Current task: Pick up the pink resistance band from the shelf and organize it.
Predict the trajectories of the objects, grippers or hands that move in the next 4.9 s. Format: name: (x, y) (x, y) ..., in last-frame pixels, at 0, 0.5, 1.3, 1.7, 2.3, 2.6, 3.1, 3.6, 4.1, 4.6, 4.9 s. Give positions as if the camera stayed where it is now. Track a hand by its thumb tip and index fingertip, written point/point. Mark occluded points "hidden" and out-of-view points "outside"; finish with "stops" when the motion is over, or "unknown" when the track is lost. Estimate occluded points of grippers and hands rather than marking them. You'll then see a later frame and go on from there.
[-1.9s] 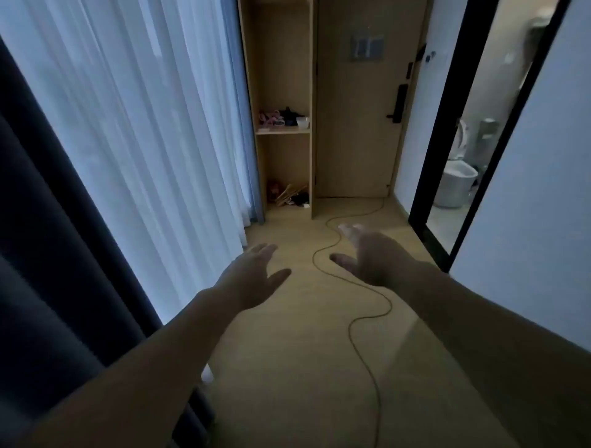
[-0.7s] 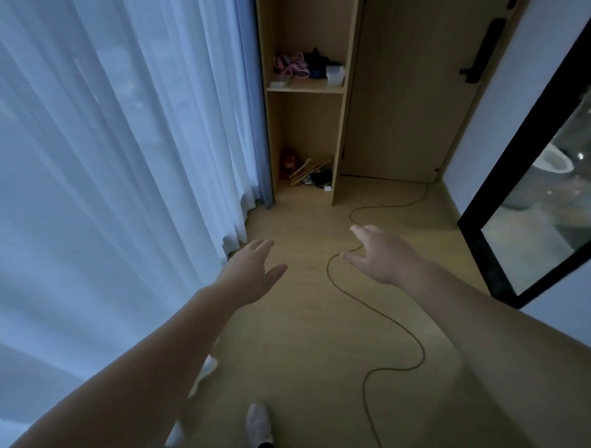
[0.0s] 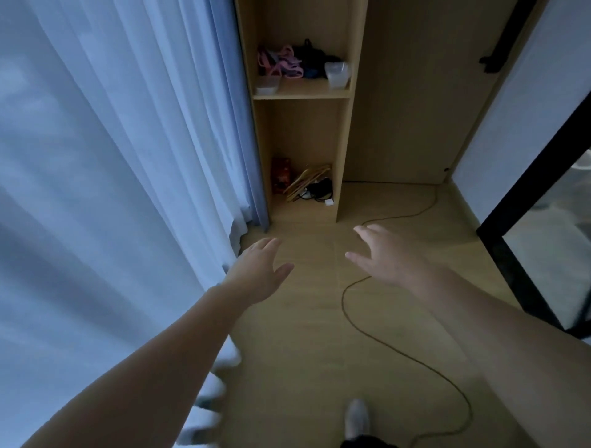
pink resistance bands: (280, 63) (280, 63) (280, 63) (280, 63) (280, 63) (280, 63) (280, 63) (280, 63) (281, 56) (300, 52) (298, 54)
light blue resistance band: hidden hidden (287, 58) (287, 58) (287, 58) (287, 58) (287, 58) (287, 58) (288, 48) (293, 26) (294, 16)
left hand: (294, 262)/(279, 233) (311, 167)/(300, 156) (280, 97)/(274, 89) (282, 80)/(277, 71) (286, 65)/(281, 58) (282, 68)/(278, 68) (279, 74)/(278, 74) (281, 77)/(278, 78) (279, 63)/(278, 57) (300, 52)/(295, 42) (291, 44)/(292, 44)
right hand: (346, 252)/(357, 223) (346, 158)/(350, 143) (301, 93)/(306, 86) (303, 72)/(308, 66) (304, 54)/(306, 49) (300, 58)/(303, 54) (296, 63)/(294, 60) (289, 70)/(288, 58) (296, 54)/(293, 54) (299, 39)/(298, 40) (297, 39)/(299, 41)

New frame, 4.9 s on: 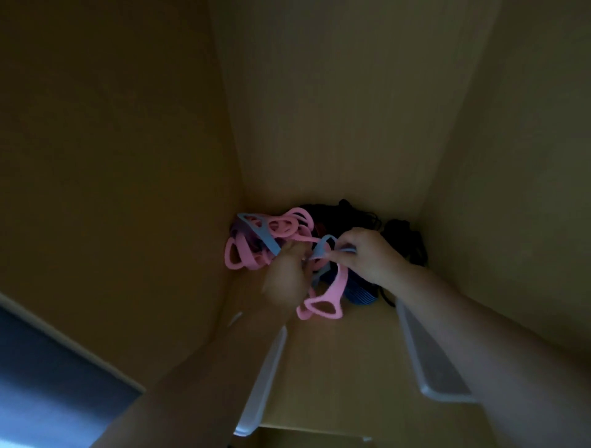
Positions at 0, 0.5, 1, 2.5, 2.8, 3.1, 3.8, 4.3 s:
pink resistance bands: (325, 277) (311, 271) (289, 264) (296, 205) (294, 204) (292, 208) (286, 191) (230, 235)
light blue resistance band: (323, 251) (333, 279) stops
left hand: (308, 255)/(310, 249) (297, 246)/(301, 239) (268, 281)/(274, 264) (270, 136)/(296, 159) (297, 150)/(305, 153) (323, 185)/(325, 163) (299, 115)/(298, 118) (237, 174)/(242, 182)
right hand: (325, 252)/(330, 250) (335, 243)/(336, 235) (311, 260)/(293, 252) (327, 133)/(316, 107) (306, 149)/(295, 115) (292, 148)/(282, 122) (294, 65)/(293, 42) (282, 236)/(288, 244)

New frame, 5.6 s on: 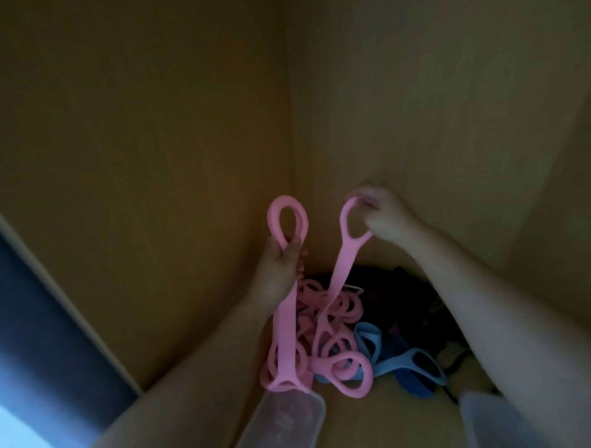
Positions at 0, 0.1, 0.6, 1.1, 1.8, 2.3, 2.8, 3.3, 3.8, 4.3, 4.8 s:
pink resistance bands: (286, 296) (292, 287) (318, 267) (285, 287) (288, 289) (290, 282) (296, 281) (313, 224) (348, 214) (327, 232) (322, 265)
left hand: (297, 237)/(304, 236) (302, 218)/(310, 215) (336, 219)/(329, 195) (287, 241)/(291, 235) (278, 234)/(295, 233) (279, 224)/(301, 228) (284, 223)/(303, 226) (301, 135)/(319, 143) (358, 117)/(368, 129) (351, 197)/(359, 187) (342, 262)/(345, 258)
right hand: (361, 209)/(343, 203) (351, 182)/(336, 180) (309, 181)/(300, 174) (335, 281)/(337, 290) (341, 310)/(340, 310) (354, 321)/(356, 333) (346, 316)/(343, 314) (387, 113)/(375, 107) (343, 98)/(334, 93) (329, 128)/(323, 117) (362, 158)/(360, 161)

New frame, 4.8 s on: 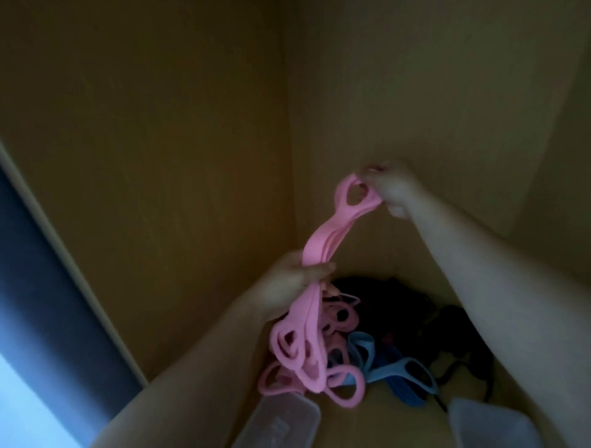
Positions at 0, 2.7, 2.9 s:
pink resistance bands: (316, 272) (329, 279) (333, 301)
left hand: (334, 268)/(337, 265) (348, 259)/(345, 250) (341, 267)/(352, 272)
right hand: (355, 173)/(353, 176) (332, 195)/(332, 196) (331, 201)/(326, 202)

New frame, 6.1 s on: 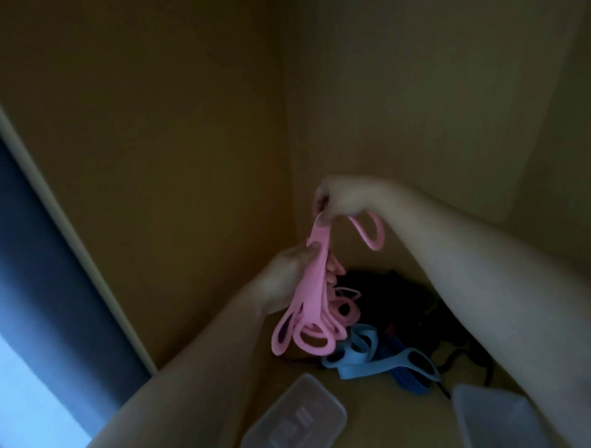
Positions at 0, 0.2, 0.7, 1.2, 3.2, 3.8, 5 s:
pink resistance bands: (314, 291) (312, 313) (298, 332) (295, 360) (342, 286) (319, 298) (316, 292)
left hand: (319, 247)/(333, 260) (316, 251)/(331, 263) (294, 266)/(311, 284) (283, 292)/(300, 312) (356, 239)/(352, 238) (325, 240)/(316, 238) (319, 218)/(320, 235)

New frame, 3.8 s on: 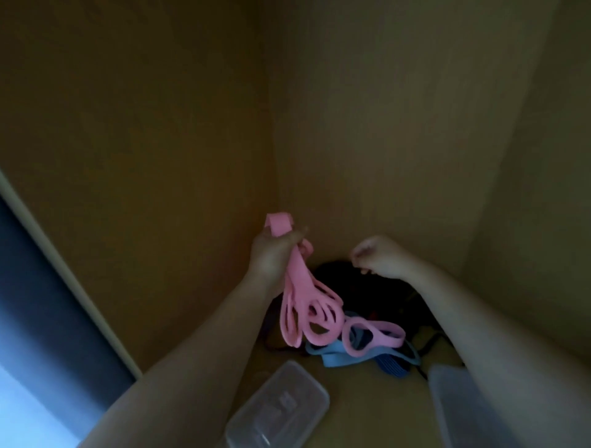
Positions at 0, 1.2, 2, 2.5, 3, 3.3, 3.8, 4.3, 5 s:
pink resistance bands: (301, 286) (297, 280) (312, 289) (263, 316) (249, 337) (237, 337) (240, 331) (261, 316) (306, 263)
light blue resistance band: (351, 354) (351, 354) (351, 354) (351, 354) (351, 354) (351, 354) (351, 354) (382, 345) (397, 348)
purple resistance band: (272, 331) (272, 331) (272, 331) (272, 331) (295, 294) (282, 301) (287, 315) (339, 337) (358, 326)
left hand: (307, 229)/(298, 227) (300, 207)/(302, 224) (322, 235)/(326, 240) (269, 260)/(278, 263) (259, 279)/(256, 283) (237, 280)/(238, 282) (240, 281)/(242, 278) (266, 263)/(272, 265) (318, 237)/(322, 239)
right hand: (356, 263)/(351, 266) (353, 164)/(356, 164) (312, 179)/(315, 181) (312, 255)/(318, 252) (306, 303)/(299, 280) (287, 311)/(271, 288) (276, 335)/(277, 298) (345, 352)/(338, 303) (380, 352)/(369, 303)

